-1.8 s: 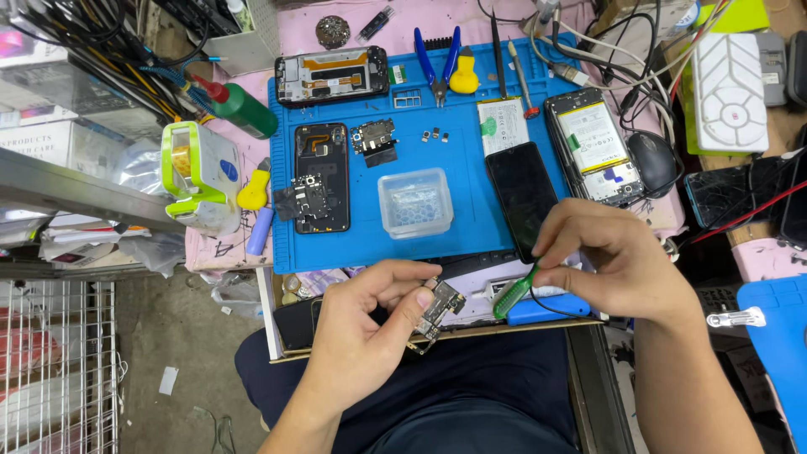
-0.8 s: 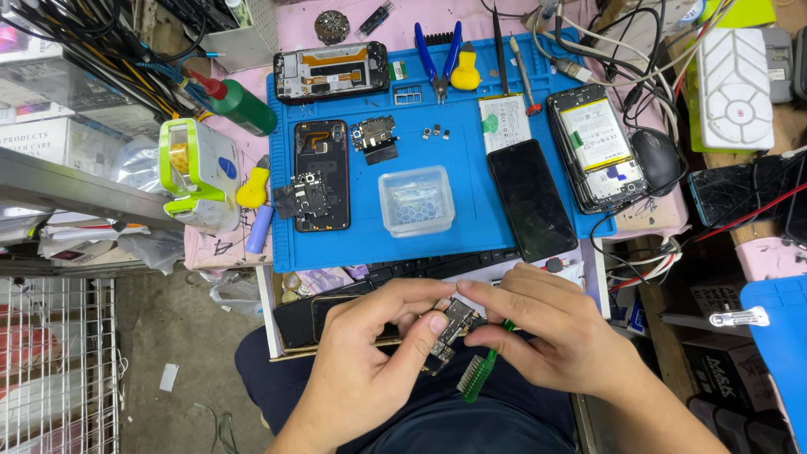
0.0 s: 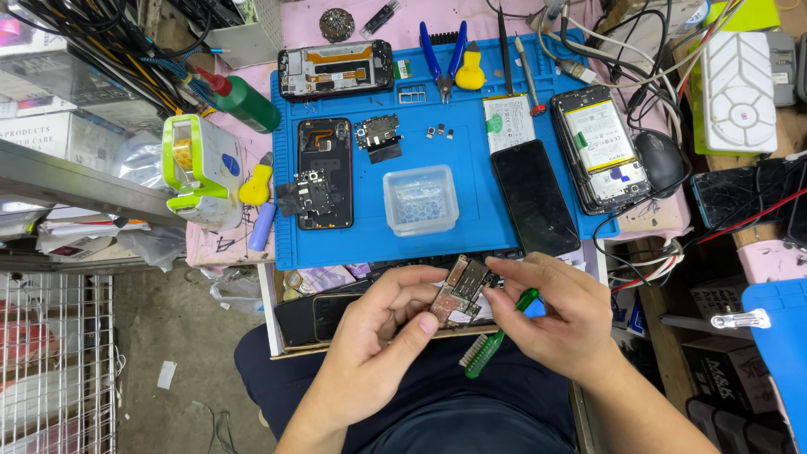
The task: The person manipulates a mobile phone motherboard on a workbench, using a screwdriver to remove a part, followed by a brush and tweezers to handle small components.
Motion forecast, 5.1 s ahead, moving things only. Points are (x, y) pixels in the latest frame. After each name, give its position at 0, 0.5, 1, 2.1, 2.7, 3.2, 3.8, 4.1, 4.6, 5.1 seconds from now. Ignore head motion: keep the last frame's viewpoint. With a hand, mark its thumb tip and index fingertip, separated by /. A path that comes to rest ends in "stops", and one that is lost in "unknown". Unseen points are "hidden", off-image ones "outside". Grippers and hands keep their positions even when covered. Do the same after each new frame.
phone motherboard: (459, 289) (456, 288) (437, 303) (438, 312) (437, 316) (412, 315) (405, 301) (399, 303) (423, 299) (474, 277)
small green brush: (496, 340) (493, 340) (486, 354) (466, 374) (465, 379) (494, 287) (461, 293) (461, 300) (511, 288) (564, 287)
left hand: (433, 319)/(442, 276) (445, 326)/(444, 271) (414, 303)/(418, 274) (434, 338)/(429, 282) (439, 337)/(440, 286) (417, 323)/(427, 277) (423, 310)/(425, 291) (420, 313)/(423, 294) (435, 308)/(435, 287) (319, 225)/(279, 202)
right hand: (487, 290)/(495, 258) (485, 291)/(492, 257) (464, 327)/(480, 282) (449, 346)/(473, 302) (442, 357)/(469, 314) (510, 300)/(500, 278) (478, 301)/(476, 283) (480, 304)/(475, 287) (488, 327)/(493, 280) (506, 278)/(503, 280)

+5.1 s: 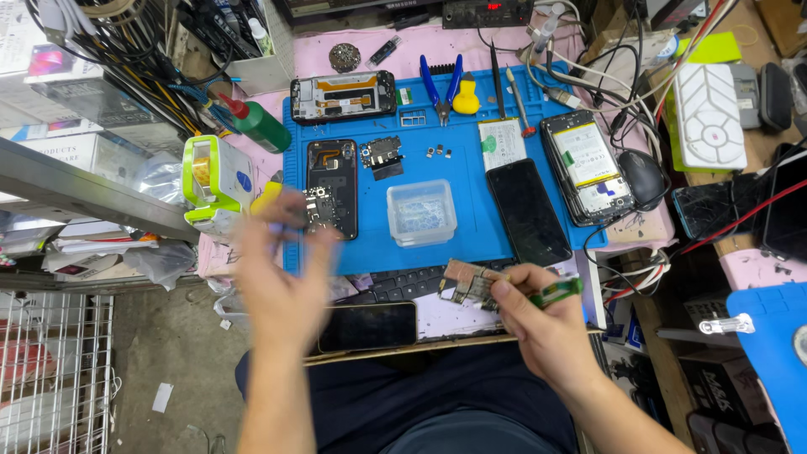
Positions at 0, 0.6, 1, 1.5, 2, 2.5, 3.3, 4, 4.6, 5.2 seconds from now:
phone motherboard: (472, 286) (493, 264) (484, 277) (474, 296) (471, 301) (471, 304) (468, 305) (472, 308) (474, 297) (471, 287)
small green brush: (555, 294) (579, 265) (554, 246) (549, 258) (547, 265) (548, 265) (547, 264) (551, 270) (555, 265) (548, 271)
green squeeze bottle with red nozzle: (258, 125) (266, 107) (366, 285) (378, 305) (359, 276) (358, 278) (361, 288) (360, 274) (216, 119) (248, 137)
left hand: (332, 233)/(296, 212) (290, 117)/(252, 84) (364, 301)/(364, 246) (376, 271)/(387, 254) (395, 264)/(396, 254) (392, 269)/(398, 260) (398, 274)/(401, 265) (395, 265)/(398, 256) (260, 121)/(195, 101) (258, 146)/(204, 114)
right hand: (502, 287)/(499, 289) (524, 260)/(515, 261) (507, 254)/(503, 265) (499, 268)/(495, 280) (496, 274)/(492, 286) (495, 275)/(493, 287) (495, 278)/(491, 287) (497, 281)/(490, 288) (502, 273)/(496, 281) (500, 278)/(494, 282)

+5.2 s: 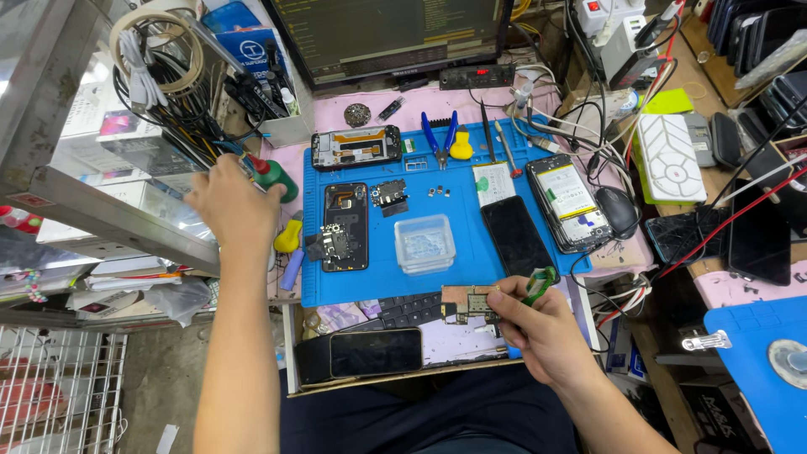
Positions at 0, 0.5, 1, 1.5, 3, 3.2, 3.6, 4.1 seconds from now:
phone motherboard: (470, 304) (430, 313) (421, 333) (416, 341) (422, 338) (423, 339) (432, 337) (438, 336)
small green brush: (538, 286) (476, 324) (462, 325) (460, 333) (468, 333) (473, 334) (459, 346) (460, 344)
left hand: (281, 187)/(238, 161) (427, 304)/(432, 305) (439, 336)/(446, 319) (433, 345)/(438, 328) (445, 342)/(448, 325) (439, 342)/(443, 325) (445, 354)/(449, 331) (450, 355)/(451, 339)
right hand: (496, 294)/(491, 299) (449, 337)/(449, 323) (478, 327)/(474, 319) (483, 330)/(480, 325) (487, 335)/(492, 329) (488, 336)/(494, 332) (480, 344)/(490, 340) (483, 343)/(492, 336)

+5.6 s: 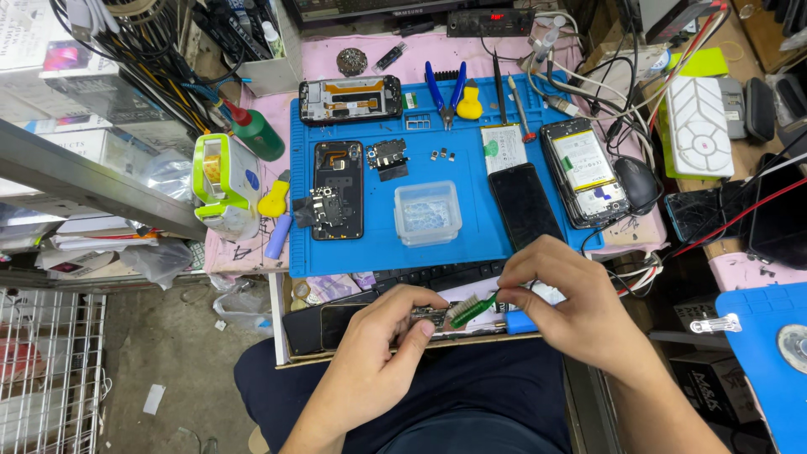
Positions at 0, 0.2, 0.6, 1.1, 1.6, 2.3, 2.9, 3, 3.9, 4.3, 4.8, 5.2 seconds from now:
phone motherboard: (430, 318) (431, 319) (425, 318) (428, 315) (426, 312) (425, 313) (430, 313) (428, 317) (427, 301) (438, 309) stops
small green brush: (479, 308) (465, 324) (450, 344) (452, 344) (451, 341) (465, 313) (444, 337) (472, 301) (492, 324) (492, 335) (489, 332) (492, 326)
left hand: (429, 324)/(439, 305) (426, 322)/(436, 299) (425, 320)/(428, 292) (432, 314)/(437, 291) (425, 312)/(430, 289) (423, 313)/(429, 287) (429, 309)/(432, 288) (427, 310)/(430, 288) (416, 296)/(409, 270) (423, 316)/(407, 292) (421, 320)/(405, 300) (423, 323)/(408, 305)
right hand: (506, 294)/(505, 284) (489, 311)/(490, 299) (473, 330)/(475, 317) (477, 330)/(484, 320) (479, 324)/(493, 315) (492, 297)/(500, 288) (474, 326)/(484, 316) (497, 283)/(502, 278) (533, 310)/(536, 303) (519, 325)/(527, 310) (517, 322)/(526, 308) (520, 315)/(527, 302)

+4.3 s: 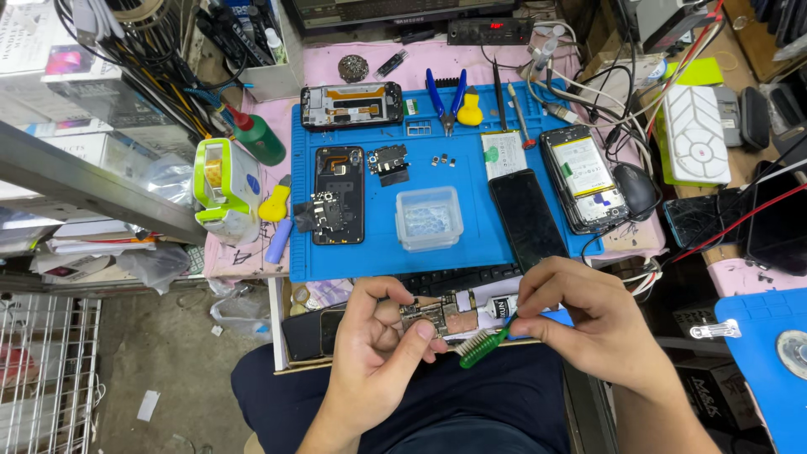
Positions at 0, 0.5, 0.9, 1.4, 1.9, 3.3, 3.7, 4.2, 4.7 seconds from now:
phone motherboard: (439, 317) (440, 316) (442, 320) (452, 326) (421, 315) (418, 238) (434, 237) (442, 271) (448, 271)
small green brush: (493, 342) (490, 338) (493, 333) (477, 306) (517, 247) (472, 199) stops
black tweezers: (498, 92) (498, 92) (498, 92) (498, 92) (498, 92) (507, 104) (515, 280) (491, 296) (494, 302)
left hand: (424, 323)/(408, 299) (422, 328)/(405, 307) (424, 330)/(409, 312) (438, 324)/(427, 308) (407, 321)/(393, 306) (413, 253)/(407, 225) (437, 255)/(426, 201) (448, 281)/(432, 241) (452, 291)/(439, 239)
right hand: (519, 332)/(526, 317) (517, 330)/(525, 315) (520, 322)/(527, 309) (495, 306)/(504, 295) (541, 249)/(544, 243) (522, 124)/(522, 114) (509, 298)/(492, 284) (479, 313)/(470, 285) (479, 310)/(478, 273)

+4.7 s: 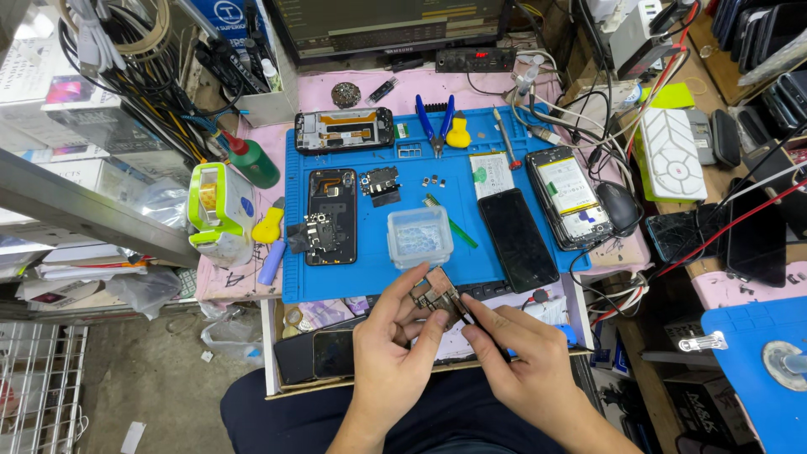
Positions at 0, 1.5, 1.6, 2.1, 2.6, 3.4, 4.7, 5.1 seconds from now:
phone motherboard: (438, 295) (441, 304) (441, 305) (437, 304) (434, 304) (436, 305) (447, 330) (444, 330)
black tweezers: (479, 324) (488, 334) (488, 334) (488, 332) (463, 311) (490, 311) (512, 286) (518, 299)
left hand: (442, 314)/(428, 264) (440, 323)/(423, 279) (442, 321)/(424, 281) (443, 324)/(419, 282) (439, 323)/(413, 283) (446, 324)/(424, 284) (448, 342)/(440, 296) (444, 342)/(435, 296)
right hand: (469, 332)/(467, 296) (471, 345)/(471, 308) (473, 345)/(472, 309) (465, 339)/(468, 306) (467, 331)/(468, 298) (460, 310)/(459, 294) (481, 304)/(485, 303) (488, 312)/(483, 308)

